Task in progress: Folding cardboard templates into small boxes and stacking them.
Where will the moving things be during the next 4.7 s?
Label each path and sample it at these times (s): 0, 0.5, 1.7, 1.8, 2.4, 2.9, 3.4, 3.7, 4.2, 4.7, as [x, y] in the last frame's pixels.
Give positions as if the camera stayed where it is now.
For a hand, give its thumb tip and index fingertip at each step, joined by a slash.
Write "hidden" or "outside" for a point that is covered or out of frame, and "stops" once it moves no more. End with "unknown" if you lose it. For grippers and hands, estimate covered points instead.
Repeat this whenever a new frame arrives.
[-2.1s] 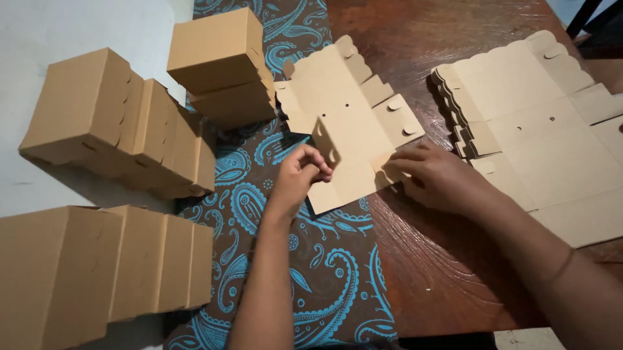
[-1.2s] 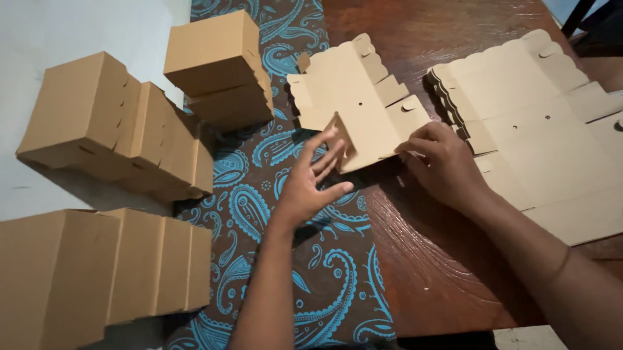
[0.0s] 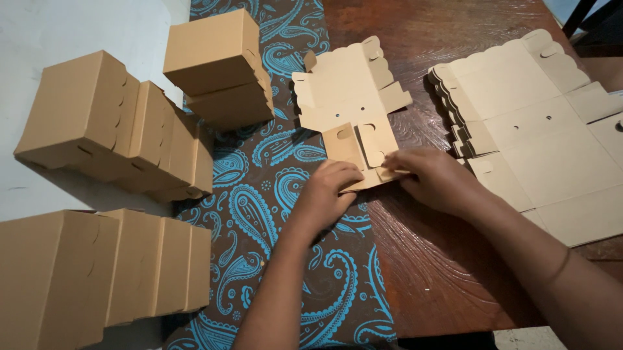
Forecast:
brown cardboard box template: [352, 117] [358, 131] [365, 150] [360, 149] [359, 147] [354, 139] [357, 138] [362, 147] [362, 148] [365, 152]
left hand: [352, 193]/[364, 178] [353, 187]/[357, 174] [364, 210]/[358, 170] [364, 209]/[359, 172] [355, 204]/[363, 191] [345, 209]/[363, 175] [331, 194]/[359, 171] [345, 188]/[353, 173] [353, 181]/[347, 168] [353, 177]/[336, 146]
right hand: [405, 184]/[390, 171] [399, 183]/[389, 172] [400, 172]/[410, 117] [396, 176]/[413, 110] [399, 226]/[372, 168] [392, 190]/[381, 164] [394, 177]/[385, 152] [396, 176]/[389, 165] [395, 164]/[401, 158] [396, 162]/[402, 153]

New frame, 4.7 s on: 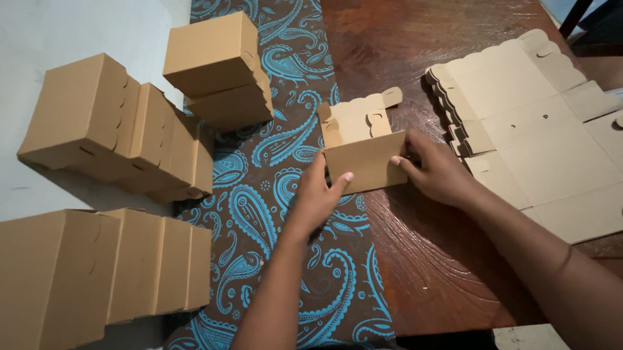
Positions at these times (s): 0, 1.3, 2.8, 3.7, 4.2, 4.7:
brown cardboard box template: [364, 153] [382, 202] [385, 206] [376, 169] [376, 175] [376, 190]
left hand: [352, 178]/[336, 147] [359, 227]/[347, 176] [367, 215]/[361, 186] [365, 192]/[373, 188] [371, 220]/[377, 208] [370, 239]/[377, 218]
right hand: [396, 162]/[402, 153] [414, 150]/[404, 138] [399, 177]/[401, 174] [405, 156]/[405, 157] [405, 169]/[398, 170] [405, 196]/[391, 191]

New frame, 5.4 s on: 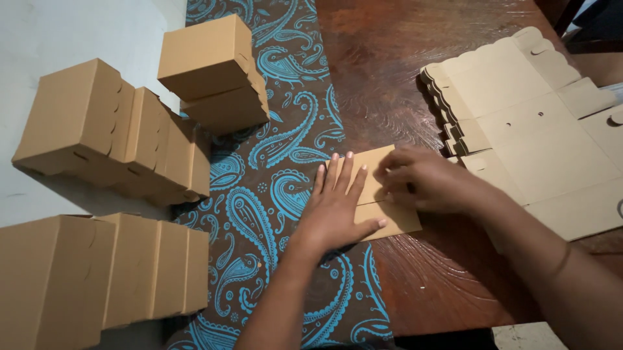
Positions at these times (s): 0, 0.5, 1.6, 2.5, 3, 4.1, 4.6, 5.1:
brown cardboard box template: [375, 192] [370, 192] [366, 195] [362, 192] [363, 196] [365, 188] [355, 174] [351, 161]
left hand: [385, 227]/[364, 170] [390, 225]/[350, 163] [323, 191]/[352, 163] [338, 168]/[337, 160] [333, 164]/[339, 157] [368, 182]/[348, 148] [334, 160]/[314, 130] [360, 189]/[350, 190]
right hand: [391, 199]/[382, 192] [367, 209]/[372, 155] [390, 242]/[371, 222] [371, 189]/[360, 180] [370, 194]/[358, 188] [382, 196]/[376, 161] [388, 175]/[383, 164] [395, 170]/[393, 171]

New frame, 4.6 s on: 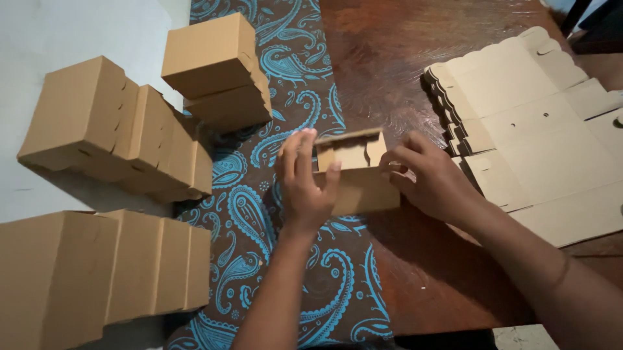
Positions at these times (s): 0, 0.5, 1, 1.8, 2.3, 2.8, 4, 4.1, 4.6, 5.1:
brown cardboard box template: [356, 175] [353, 161] [354, 166] [352, 156] [347, 151] [337, 148] stops
left hand: [336, 161]/[316, 131] [361, 190]/[351, 191] [377, 250]/[381, 233] [390, 262]/[408, 223] [401, 243]/[397, 212] [383, 195]/[385, 193] [387, 195]/[386, 181] stops
right hand: [389, 176]/[385, 165] [396, 171]/[395, 172] [400, 162]/[394, 156] [380, 186]/[377, 180] [393, 185]/[384, 176] [387, 182]/[382, 164] [385, 181]/[377, 160] [386, 182]/[378, 150] [390, 182]/[384, 151] [389, 179]/[383, 161]

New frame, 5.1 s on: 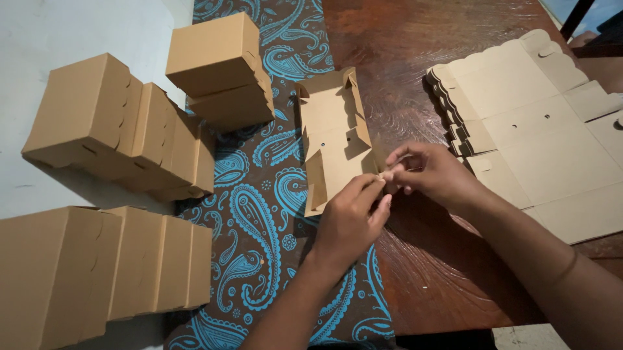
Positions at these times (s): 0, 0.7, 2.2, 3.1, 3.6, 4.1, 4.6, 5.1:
brown cardboard box template: [340, 147] [338, 146] [344, 141] [359, 130] [362, 130] stops
left hand: [391, 196]/[387, 182] [383, 197]/[383, 170] [334, 179]/[345, 171] [320, 172]/[314, 145] [330, 177]/[318, 159] [337, 178]/[321, 158] [341, 179]/[326, 160] [341, 178]/[327, 160]
right hand: [391, 178]/[386, 161] [383, 186]/[376, 159] [344, 205]/[352, 199] [351, 175]/[345, 171] [344, 181]/[345, 175] [348, 181]/[347, 171] stops

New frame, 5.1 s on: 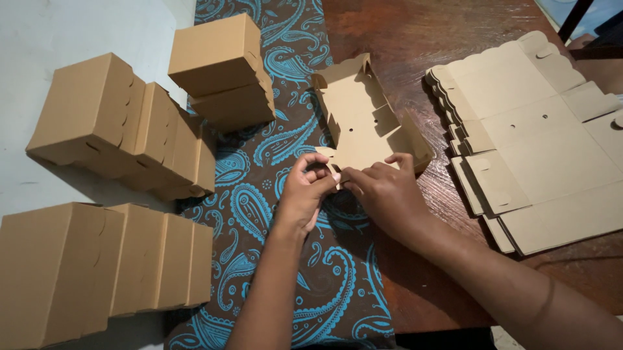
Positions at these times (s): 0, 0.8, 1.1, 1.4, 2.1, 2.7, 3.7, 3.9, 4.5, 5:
brown cardboard box template: [366, 130] [366, 129] [367, 129] [360, 136] [357, 138] [359, 145] [357, 147] [357, 147] [356, 149] [370, 142]
left hand: [341, 177]/[326, 160] [343, 176]/[319, 140] [345, 177]/[320, 142] [328, 182]/[308, 143] [373, 155]/[369, 122] [389, 175]/[385, 157] [398, 183]/[394, 148] [398, 185]/[393, 149] [384, 179]/[393, 132] [340, 157]/[310, 134]
right hand: [349, 183]/[345, 171] [346, 190]/[339, 169] [350, 187]/[340, 170] [343, 191]/[338, 174] [393, 148]/[394, 130] [401, 142]/[399, 127] [401, 147]/[398, 129] [401, 145]/[400, 128] [388, 141]/[390, 135] [419, 134]/[409, 116]

